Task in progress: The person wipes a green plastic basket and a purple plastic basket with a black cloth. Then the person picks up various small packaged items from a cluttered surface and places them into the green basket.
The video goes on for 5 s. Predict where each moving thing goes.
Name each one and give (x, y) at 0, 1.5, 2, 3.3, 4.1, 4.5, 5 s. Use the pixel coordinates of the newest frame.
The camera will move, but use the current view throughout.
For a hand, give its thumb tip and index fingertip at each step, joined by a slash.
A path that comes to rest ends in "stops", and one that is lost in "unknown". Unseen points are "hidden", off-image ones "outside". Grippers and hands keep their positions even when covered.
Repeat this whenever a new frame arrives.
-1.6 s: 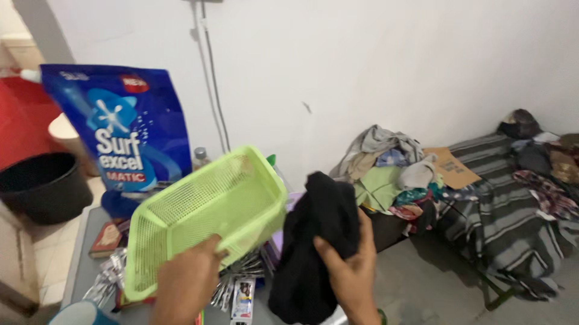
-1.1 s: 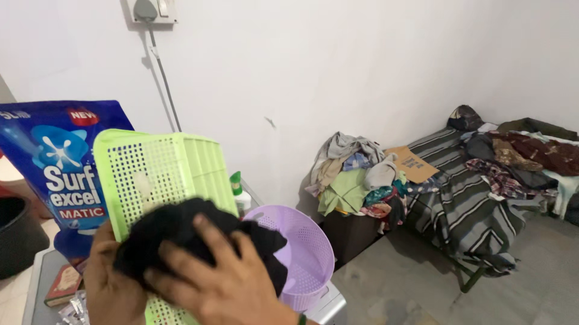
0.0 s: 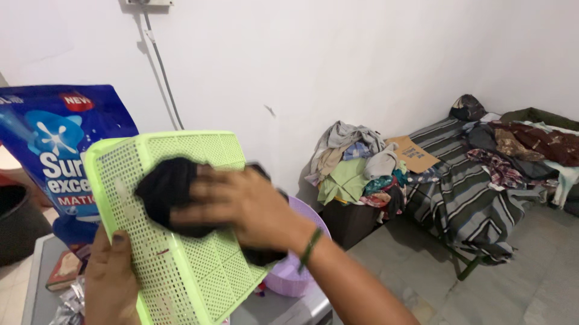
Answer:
green rectangular plastic basket: (176, 239) (240, 252) (184, 255) (147, 321) (91, 299) (60, 313) (100, 308)
black cloth: (199, 203) (345, 200) (278, 253) (165, 246) (175, 268) (170, 320) (147, 258)
left hand: (121, 235)/(127, 211) (221, 270)/(211, 253) (202, 292)/(188, 271) outside/(113, 311) outside/(74, 316) outside outside/(73, 313)
right hand: (227, 220)/(179, 213) (355, 203)/(337, 159) (285, 308)/(252, 274) (196, 292)/(133, 285) (195, 309)/(134, 266) outside outside/(89, 316)

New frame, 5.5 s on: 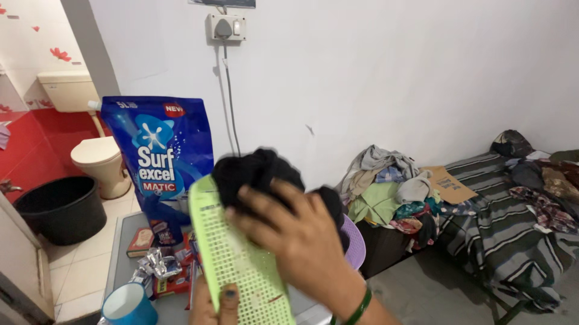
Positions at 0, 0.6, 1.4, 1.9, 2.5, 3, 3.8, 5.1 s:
green rectangular plastic basket: (237, 257) (255, 263) (237, 247) (227, 258) (178, 242) (236, 213) (208, 211) (202, 226)
black cloth: (270, 188) (267, 202) (291, 220) (269, 224) (290, 237) (325, 281) (344, 266) (271, 289)
left hand: (224, 279)/(220, 246) (237, 281)/(238, 261) (219, 277)/(209, 251) (208, 270)/(206, 249) (156, 271)/(153, 253) (253, 265)/(246, 244) (226, 249)/(232, 242) (164, 290)/(155, 260)
right hand: (256, 239)/(231, 217) (262, 253)/(241, 240) (295, 234)/(271, 188) (275, 255)/(248, 215) (294, 259)/(261, 227) (334, 285)/(309, 243) (357, 268)/(349, 219) (285, 317)/(269, 267)

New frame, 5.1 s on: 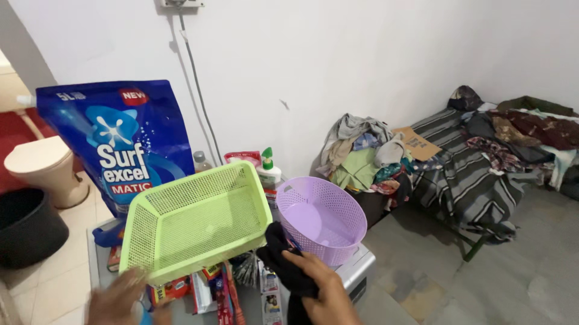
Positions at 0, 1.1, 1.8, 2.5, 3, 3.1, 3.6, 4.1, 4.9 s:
purple round plastic basket: (320, 219) (320, 219) (338, 209) (326, 201) stops
black cloth: (289, 269) (351, 248) (385, 185) (327, 223) (330, 232) (327, 229) (327, 234) (333, 225) (325, 221)
left hand: (171, 290)/(155, 261) (319, 281)/(304, 237) (308, 207)/(303, 192) (292, 214)/(278, 189) (293, 215)/(277, 193) (294, 217)/(277, 193) (293, 214)/(278, 190) (291, 216)/(278, 192) (291, 217)/(281, 188)
right hand: (308, 294)/(284, 248) (374, 276)/(350, 235) (387, 184)/(367, 158) (321, 233)/(293, 227) (322, 250)/(310, 235) (314, 253)/(303, 240) (314, 247)/(312, 241) (323, 231)/(323, 230) (330, 231)/(303, 228)

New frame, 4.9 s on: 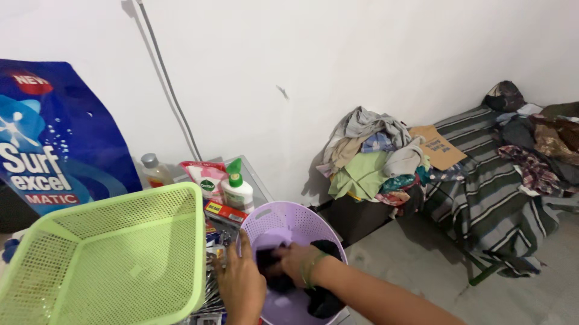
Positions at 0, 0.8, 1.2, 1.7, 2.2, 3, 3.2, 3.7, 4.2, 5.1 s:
purple round plastic basket: (291, 260) (291, 263) (291, 268) (309, 250) (340, 241) (324, 231) (330, 253) (306, 242) (303, 245) (325, 264)
black cloth: (299, 271) (308, 274) (334, 268) (404, 240) (357, 218) (350, 243) (336, 220) (325, 233) (335, 230) (352, 226)
left hand: (249, 269)/(239, 229) (250, 268)/(241, 232) (257, 266)/(235, 230) (344, 256)/(325, 225) (293, 237)/(283, 229) (281, 260)/(263, 247) (279, 256)/(268, 247) (257, 260)/(246, 251) (264, 276)/(244, 263) (276, 270)/(263, 261)
right hand: (302, 287)/(269, 276) (293, 280)/(288, 248) (327, 266)/(306, 223) (405, 241)/(392, 207) (371, 242)/(349, 215) (340, 271)/(317, 253) (337, 225)/(307, 210) (328, 251)/(304, 240) (336, 251)/(315, 242) (348, 227)/(312, 210)

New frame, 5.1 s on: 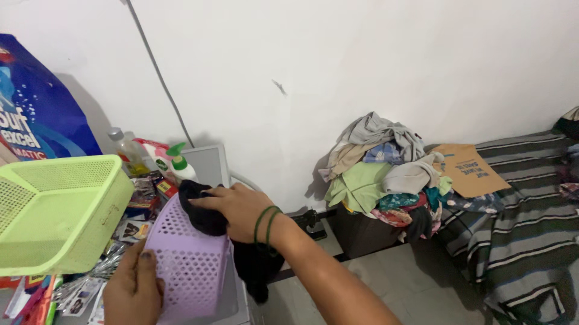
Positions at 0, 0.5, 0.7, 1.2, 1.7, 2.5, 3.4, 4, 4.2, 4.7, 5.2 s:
purple round plastic basket: (188, 262) (182, 263) (179, 265) (183, 266) (176, 234) (176, 267) (157, 279) (171, 270) (165, 274) (167, 271) (168, 289)
black cloth: (231, 230) (201, 245) (224, 226) (240, 255) (232, 216) (165, 278) (189, 245) (230, 246) (204, 238) (230, 251) (202, 250)
left hand: (150, 256)/(150, 245) (134, 279)/(134, 265) (121, 295)/(126, 280) (177, 216)/(174, 215) (129, 270)/(143, 261) (111, 279)/(124, 276) (81, 294)/(100, 292) (131, 244)/(125, 246) (129, 244)/(126, 248) (119, 270)/(119, 271) (119, 278)/(118, 274)
right hand: (222, 230)/(186, 204) (206, 254)/(165, 241) (227, 227)/(187, 204) (257, 264)/(222, 230) (252, 230)/(220, 189) (176, 291)/(121, 294) (197, 253)/(154, 230) (232, 240)/(201, 206) (208, 251)/(177, 227) (224, 234)/(197, 202) (201, 256)/(172, 223)

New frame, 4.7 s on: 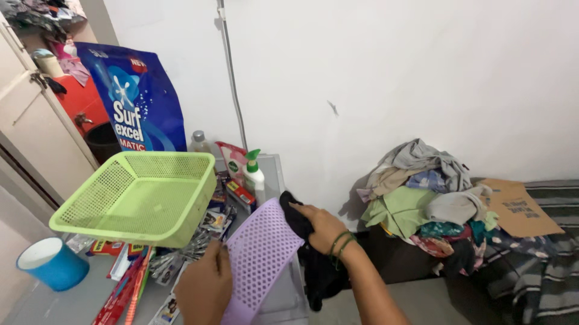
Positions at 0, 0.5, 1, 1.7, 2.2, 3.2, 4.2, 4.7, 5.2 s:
purple round plastic basket: (258, 257) (254, 274) (262, 259) (247, 250) (234, 257) (264, 278) (278, 274) (284, 269) (279, 277)
black cloth: (312, 248) (292, 242) (264, 264) (313, 262) (275, 242) (304, 257) (307, 276) (286, 289) (294, 299)
left hand: (225, 249)/(220, 251) (220, 258)/(215, 255) (215, 263)/(213, 256) (198, 285)/(196, 263) (199, 246)/(198, 245) (231, 270)/(227, 287) (229, 280)/(229, 245) (229, 281)/(228, 253) (224, 285)/(224, 250)
right hand: (307, 233)/(286, 202) (291, 247)/(269, 217) (252, 286)/(227, 263) (317, 249)/(304, 210) (282, 268)/(264, 222) (327, 280)/(290, 238) (289, 257)/(278, 238) (278, 307)/(243, 284) (273, 314)/(268, 284)

